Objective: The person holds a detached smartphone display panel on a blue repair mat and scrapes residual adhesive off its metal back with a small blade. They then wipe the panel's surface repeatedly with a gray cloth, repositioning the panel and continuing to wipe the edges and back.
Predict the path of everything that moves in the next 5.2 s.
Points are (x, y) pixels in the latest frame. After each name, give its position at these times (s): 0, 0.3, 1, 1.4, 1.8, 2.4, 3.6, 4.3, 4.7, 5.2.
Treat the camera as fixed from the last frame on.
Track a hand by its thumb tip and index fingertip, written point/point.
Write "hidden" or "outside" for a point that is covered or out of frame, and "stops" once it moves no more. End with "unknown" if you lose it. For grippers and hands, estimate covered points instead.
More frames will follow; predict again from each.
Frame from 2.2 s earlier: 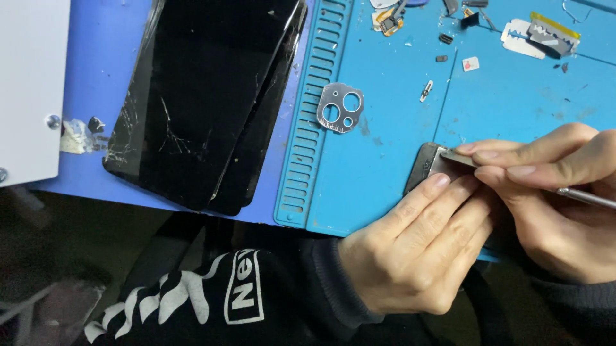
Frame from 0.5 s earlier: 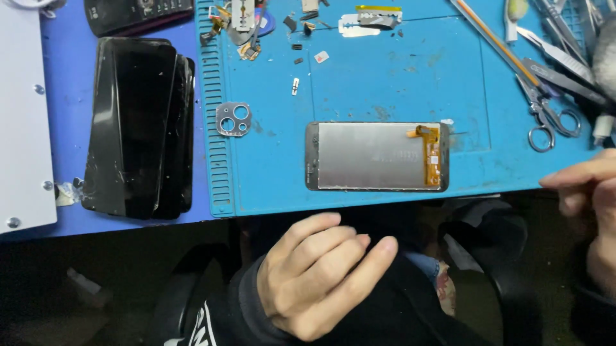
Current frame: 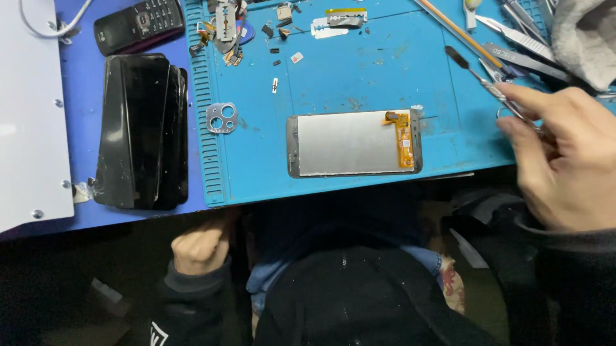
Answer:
metal spatula tool: (493, 90) (468, 96) stops
gray cloth: (587, 40) (587, 40) (587, 40) (587, 40) (587, 40) (587, 40) hidden hidden outside (331, 336)
left hand: (219, 231)/(226, 221) (229, 222)/(236, 212) (392, 270)/(403, 261) (337, 208)/(347, 197) (306, 206)/(316, 194) (363, 216)/(376, 181) (360, 301)/outside (343, 296)/(375, 273) outside/(426, 336) (310, 301)/(316, 271)
right hand: (504, 119)/(504, 88) (497, 116)/(498, 96) (384, 244)/(389, 237) (396, 191)/(376, 192) (394, 155)/(360, 146) (401, 163)/(399, 145) unknown

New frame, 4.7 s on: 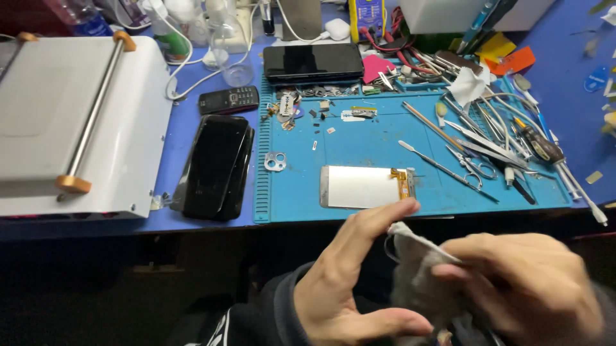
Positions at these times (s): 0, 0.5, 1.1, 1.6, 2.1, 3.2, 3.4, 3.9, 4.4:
gray cloth: (424, 279) (372, 269) (408, 298) (502, 241) (384, 222) (382, 215) (372, 208) (378, 209) (397, 211)
left hand: (415, 307)/(410, 223) (347, 255)/(348, 248) (388, 280)/(379, 263) (350, 245)/(359, 221) (352, 235)/(352, 222) (351, 234)/(351, 226) (352, 232)/(351, 223) (352, 232)/(350, 220) (346, 229)/(349, 210)
right hand: (451, 268)/(451, 254) (406, 265)/(395, 257) (400, 260)/(394, 246) (430, 221)/(429, 212) (387, 230)/(366, 208) (383, 221)/(357, 202) (379, 216)/(357, 201) (386, 220)/(356, 199) (392, 216)/(361, 194)

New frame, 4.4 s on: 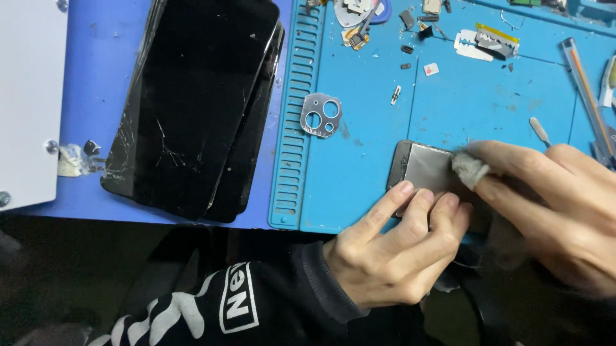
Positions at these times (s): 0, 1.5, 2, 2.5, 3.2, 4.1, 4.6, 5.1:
gray cloth: (470, 170) (441, 163) (438, 159) (435, 155) (437, 161) (445, 168) stops
left hand: (442, 234)/(457, 201) (445, 239)/(445, 214) (444, 239)/(445, 215) (443, 238)/(442, 216) (443, 239)/(443, 218) stops
right hand: (505, 211)/(462, 156) (486, 208)/(451, 163) (480, 199)/(444, 154) (473, 196)/(443, 154) (473, 198)/(445, 160) (474, 205)/(449, 165) (479, 205)/(447, 163) (479, 201)/(452, 164)

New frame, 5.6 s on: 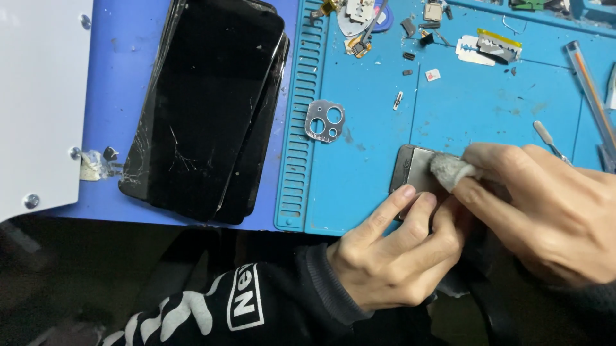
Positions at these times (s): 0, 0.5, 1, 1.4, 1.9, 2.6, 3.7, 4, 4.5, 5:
gray cloth: (450, 171) (449, 169) (444, 166) (460, 170) (466, 178) (468, 180) (469, 175) (461, 168) (524, 209) outside
left hand: (444, 242)/(445, 219) (445, 241)/(447, 216) (446, 244)/(451, 217) (446, 240)/(459, 209) (449, 242)/(457, 210) (448, 241)/(460, 209) (455, 235)/(466, 210) (457, 234)/(468, 208) (451, 254)/(473, 225) outside
right hand: (481, 208)/(456, 171) (482, 207)/(452, 165) (483, 206)/(450, 163) (490, 207)/(453, 162) (489, 210)/(459, 170) (500, 219)/(471, 179) (495, 211)/(468, 170) (497, 207)/(467, 166) (547, 245)/(528, 214) outside

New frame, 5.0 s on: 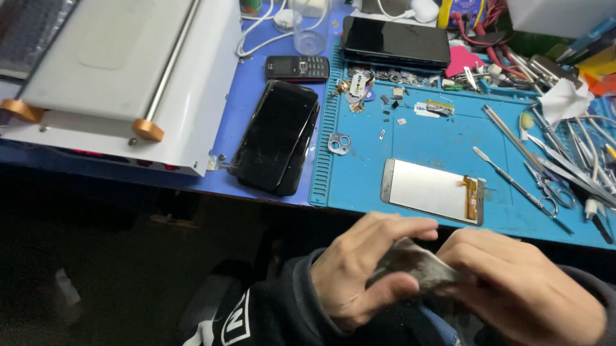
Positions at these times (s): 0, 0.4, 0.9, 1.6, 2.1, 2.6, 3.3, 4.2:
gray cloth: (416, 268) (339, 267) (310, 264) (293, 259) (290, 252) (303, 244) (368, 258) (475, 255)
clear plastic bottle: (311, 27) (311, 27) (332, 11) (372, 305) (321, 124) (294, 26) hidden hidden
left hand: (420, 282)/(427, 228) (370, 285)/(363, 270) (301, 251)/(329, 245) (269, 226)/(317, 220) (271, 233)/(317, 230) (291, 228)/(323, 224) (357, 234)/(356, 230) (450, 262)/(447, 228)
right hand: (451, 296)/(443, 267) (354, 33)/outside outside (373, 293)/(356, 276) unknown

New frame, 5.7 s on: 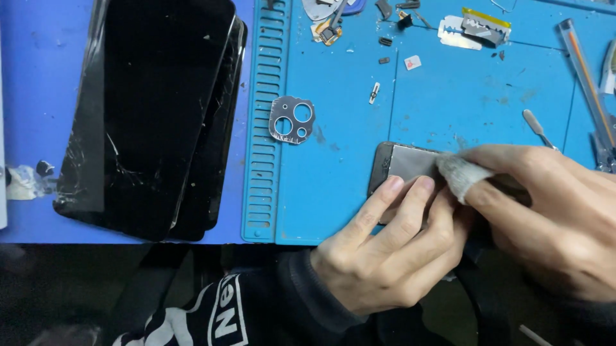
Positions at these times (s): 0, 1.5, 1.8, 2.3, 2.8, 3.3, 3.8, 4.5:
gray cloth: (463, 176) (464, 172) (471, 175) (466, 177) (461, 171) (456, 168) (447, 167) (472, 171)
right hand: (496, 207)/(461, 172) (491, 198)/(449, 163) (495, 198)/(456, 164) (498, 210)/(455, 168) (496, 204)/(455, 162) (494, 207)/(455, 163) (505, 204)/(467, 166) (496, 199)/(465, 163)

